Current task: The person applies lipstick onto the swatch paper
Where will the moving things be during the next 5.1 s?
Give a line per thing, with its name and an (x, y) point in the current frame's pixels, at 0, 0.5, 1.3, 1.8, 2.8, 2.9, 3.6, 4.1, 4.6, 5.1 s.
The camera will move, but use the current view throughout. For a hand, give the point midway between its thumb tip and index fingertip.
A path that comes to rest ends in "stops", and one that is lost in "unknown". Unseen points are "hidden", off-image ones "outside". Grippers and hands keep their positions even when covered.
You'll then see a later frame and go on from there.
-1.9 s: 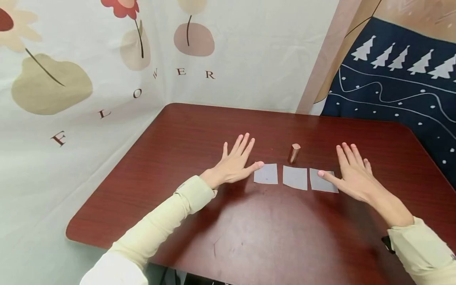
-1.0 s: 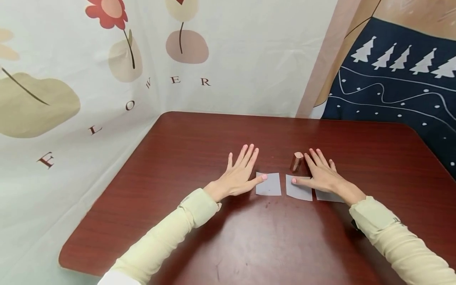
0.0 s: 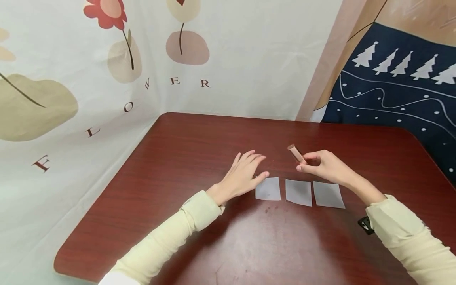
lipstick tube: (302, 162) (305, 168) (304, 169) (303, 170) (293, 173) (293, 173) (293, 173) (293, 173) (292, 173) (298, 164)
lipstick cap: (294, 150) (291, 164) (292, 166) (290, 167) (296, 164) (296, 164) (296, 164) (296, 164) (295, 165) (291, 155)
left hand: (262, 165) (282, 165) (281, 167) (280, 169) (280, 161) (270, 166) (261, 174) (259, 173) (260, 171) (257, 165)
right hand: (293, 170) (291, 173) (289, 174) (290, 175) (298, 168) (307, 170) (313, 185) (303, 174) (290, 170) (291, 168)

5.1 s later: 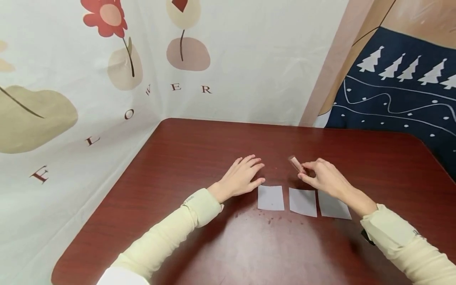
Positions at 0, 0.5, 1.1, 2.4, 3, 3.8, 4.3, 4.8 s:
lipstick tube: (302, 172) (305, 181) (307, 172) (321, 172) (311, 166) (305, 165) stops
lipstick cap: (294, 162) (294, 177) (282, 167) (274, 172) stops
left hand: (260, 173) (286, 177) (272, 167) (268, 162) (304, 160) (300, 157) stops
right hand: (294, 176) (295, 183) (306, 178) (315, 176) (307, 170) (302, 168) stops

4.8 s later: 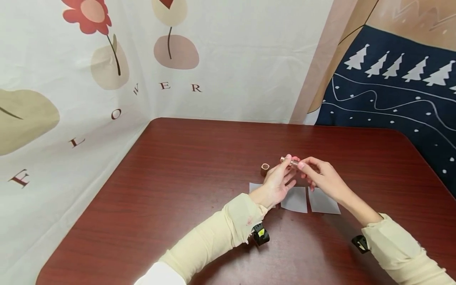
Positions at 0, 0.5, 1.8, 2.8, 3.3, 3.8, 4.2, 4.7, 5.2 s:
lipstick tube: (294, 162) (292, 164) (278, 173) (271, 176) (269, 177) (270, 178) (273, 180) stops
left hand: (288, 156) (289, 156) (241, 181) unknown
right hand: (292, 168) (292, 171) (277, 176) (264, 177) (261, 177) (262, 178) (265, 181) stops

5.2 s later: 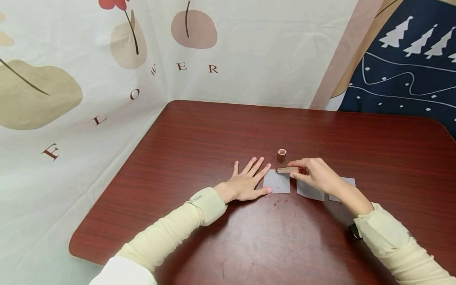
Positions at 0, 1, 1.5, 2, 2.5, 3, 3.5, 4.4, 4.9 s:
right hand: (283, 171) (283, 174) (282, 175) (283, 177) (283, 178) stops

